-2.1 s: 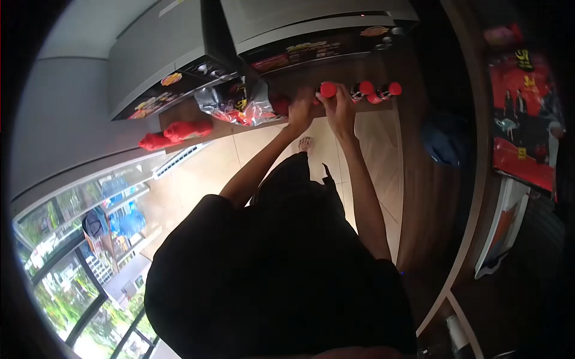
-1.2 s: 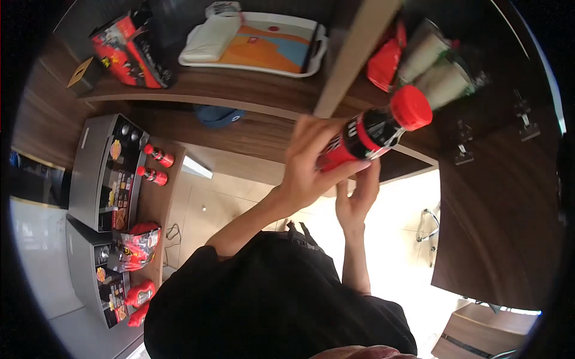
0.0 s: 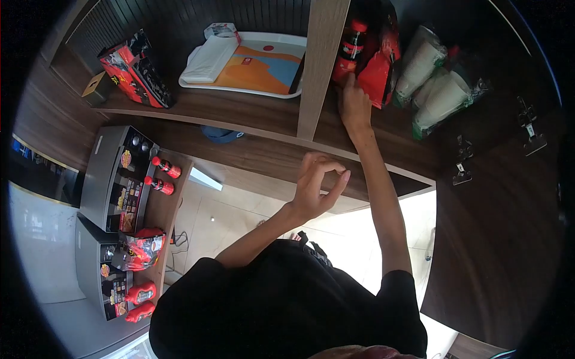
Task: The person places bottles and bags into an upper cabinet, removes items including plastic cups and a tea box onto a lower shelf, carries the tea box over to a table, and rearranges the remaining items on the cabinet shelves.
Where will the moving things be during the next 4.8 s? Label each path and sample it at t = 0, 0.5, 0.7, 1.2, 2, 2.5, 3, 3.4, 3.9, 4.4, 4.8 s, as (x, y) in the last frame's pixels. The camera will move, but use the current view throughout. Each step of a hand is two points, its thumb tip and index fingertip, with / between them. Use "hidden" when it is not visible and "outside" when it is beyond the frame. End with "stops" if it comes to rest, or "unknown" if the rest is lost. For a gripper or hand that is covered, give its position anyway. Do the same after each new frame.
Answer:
dark sauce bottle with red cap: (160, 186) (160, 186) (160, 186) (160, 186) (163, 203) (340, 187) (360, 88) (348, 63) hidden hidden hidden
left hand: (345, 173)/(341, 168) (267, 197)/(254, 189) (228, 221)/(216, 219) (163, 193)/(151, 191) (164, 206)/(149, 191) (313, 219)/(302, 183) (328, 202)/(320, 188) (322, 193)/(317, 191) (229, 196)/(216, 192) (169, 179)/(155, 178) (166, 176)/(158, 171)
right hand: (341, 87)/(349, 82) (336, 180)/(339, 179) (275, 219)/(273, 213) (171, 198)/(167, 185) (180, 220)/(179, 202) (315, 206)/(339, 188) (342, 111)/(364, 103) (335, 92)/(359, 81) (313, 193)/(313, 195) (172, 178)/(172, 162) (176, 179)/(174, 171)

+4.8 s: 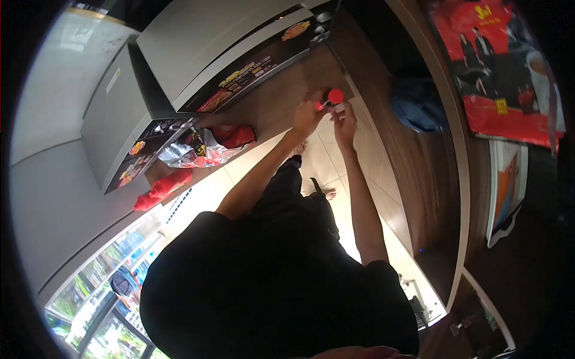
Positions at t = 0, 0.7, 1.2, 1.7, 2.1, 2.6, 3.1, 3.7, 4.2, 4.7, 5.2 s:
dark sauce bottle with red cap: (329, 101) (412, 296) (478, 306) (491, 286) stops
red and black coffee bag: (205, 148) (205, 148) (205, 148) (205, 148) (205, 148) (205, 148) (205, 148) (213, 148) (290, 211) (406, 309) (480, 313)
left hand: (336, 109)/(328, 90) (407, 314)/(430, 297) (452, 316)/(468, 309) (457, 305)/(472, 297) (439, 300)/(447, 299) (350, 234)/(345, 227) (191, 176)/(177, 175) (182, 173)/(180, 174) (246, 219)/(239, 220) (381, 323)/(375, 322) (465, 346)/(467, 343)
right hand: (333, 112)/(339, 101) (390, 280)/(405, 274) (462, 300)/(471, 301) (476, 279)/(483, 279) (471, 278)/(480, 286) (347, 231)/(348, 230) (225, 159)/(236, 134) (227, 155)/(233, 146) (317, 226)/(322, 223) (421, 325)/(422, 323) (498, 330)/(504, 326)

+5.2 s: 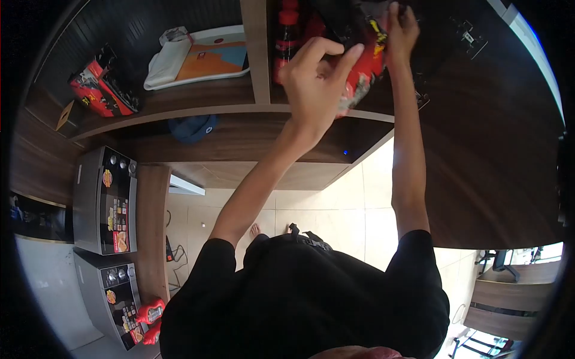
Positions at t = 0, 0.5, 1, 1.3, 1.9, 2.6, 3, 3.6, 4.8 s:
red and black coffee bag: (358, 56) (342, 47) (338, 58) stops
red squeeze bottle: (150, 311) (150, 311) (150, 311) (150, 311) (150, 311) (141, 316) (119, 293) (271, 204) (392, 51)
red squeeze bottle: (152, 335) (152, 335) (152, 335) (152, 335) (152, 335) (156, 338) (155, 332) (193, 231) (262, 169)
left hand: (355, 58)/(340, 57) (332, 93)/(324, 85) (306, 168)/(299, 172) (257, 247)/(247, 242) (181, 318)/(181, 329) (153, 329)/(157, 341) (161, 335)/(158, 328) (192, 255)/(189, 234) (265, 192)/(272, 161)
right hand: (392, 6)/(406, 2) (340, 86)/(369, 66) (341, 124)/(348, 119) (269, 194)/(266, 187) (166, 299)/(155, 290) (143, 324)/(135, 314) (121, 306)/(114, 285) (254, 223)/(284, 183) (371, 49)/(402, 62)

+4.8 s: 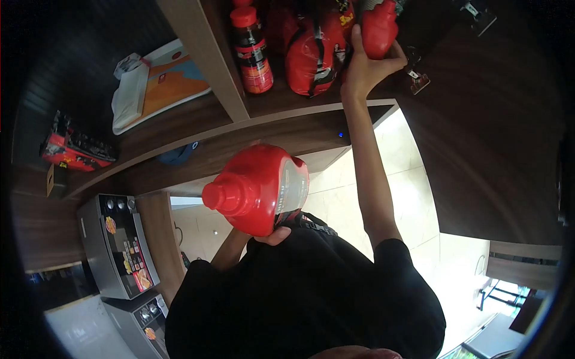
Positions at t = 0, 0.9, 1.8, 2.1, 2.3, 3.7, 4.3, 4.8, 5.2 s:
red squeeze bottle: (379, 31) (380, 38) (369, 22) (369, 24) (370, 23) (361, 41) stops
red squeeze bottle: (259, 188) (420, 79) (394, 54) stops
wooden cabinet door: (485, 144) (485, 144) (485, 144) (485, 144) (485, 144) (487, 137) (439, 117) (411, 160) (411, 160)
left hand: (268, 215)/(267, 177) (424, 118)/(396, 58) (363, 63)/(359, 49) (366, 63)/(364, 53) (371, 65)/(365, 54) (240, 266)/(240, 268) (274, 226)/(270, 223) (228, 278)/(228, 279) (265, 240)/(260, 238)
right hand: (353, 31)/(391, 40) (364, 106)/(408, 88) (364, 74)/(405, 65) (370, 74)/(402, 69) (374, 86)/(396, 78) (462, 207)/(465, 198) (323, 199)/(333, 195) (316, 207)/(301, 210) (276, 245)/(275, 236)

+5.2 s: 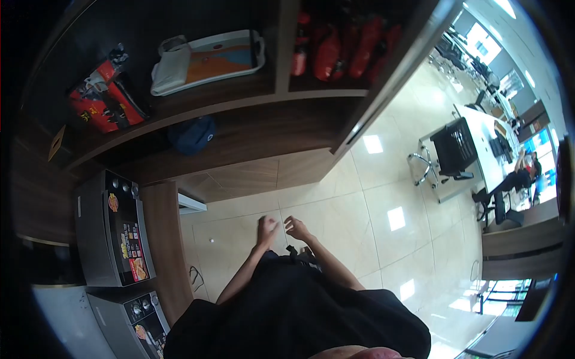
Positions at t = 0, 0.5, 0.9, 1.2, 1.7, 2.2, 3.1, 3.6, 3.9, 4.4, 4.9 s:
wooden cabinet door: (400, 72) (400, 72) (400, 72) (400, 72) (400, 72) (400, 72) (400, 72) (400, 72) (400, 72) (400, 72) (389, 35)
left hand: (278, 223)/(273, 221) (349, 258)/(343, 260) (354, 259)/(344, 259) (350, 254)/(342, 254) (343, 254)/(336, 254) (339, 250)/(333, 249) (326, 246)/(320, 248) (325, 245)/(319, 247) (326, 244)/(321, 246) (320, 227)/(319, 224) (283, 241)/(274, 237)
right hand: (286, 232)/(286, 223) (320, 255)/(317, 250) (326, 260)/(323, 255) (318, 255)/(315, 251) (314, 254)/(311, 248) (308, 253)/(305, 248) (297, 255)/(293, 252) (296, 254)/(292, 251) (297, 253)/(293, 250) (295, 221)/(290, 219) (316, 52)/(328, 48)

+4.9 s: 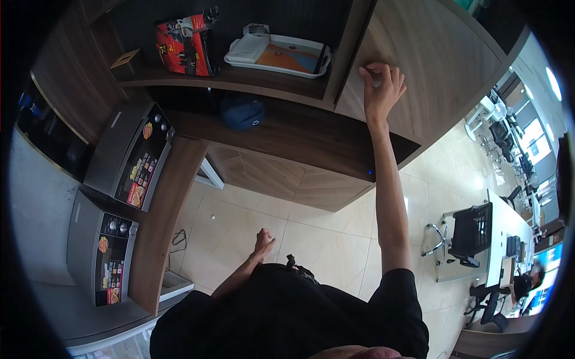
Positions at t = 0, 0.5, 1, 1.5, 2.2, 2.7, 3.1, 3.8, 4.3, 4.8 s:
wooden cabinet door: (422, 70) (413, 63) (413, 67) (416, 78) (416, 78) (416, 78) (416, 78) (416, 78) (397, 47) (397, 47)
left hand: (274, 240)/(268, 232) (253, 250)/(247, 246) (251, 249)/(246, 245) (282, 217)/(277, 211) (324, 266)/(316, 264) (332, 276)/(326, 273) (335, 284)/(331, 282) (228, 244)/(228, 248) (243, 210)/(240, 212) (261, 206)/(257, 206)
right hand: (363, 71)/(373, 71) (360, 62)/(381, 67) (360, 62)/(380, 68) (304, 206)/(307, 202) (290, 256)/(289, 250) (301, 264)/(300, 257) (303, 271)/(302, 264) (356, 127)/(365, 130) (361, 49)/(371, 53) (361, 54)/(371, 55)

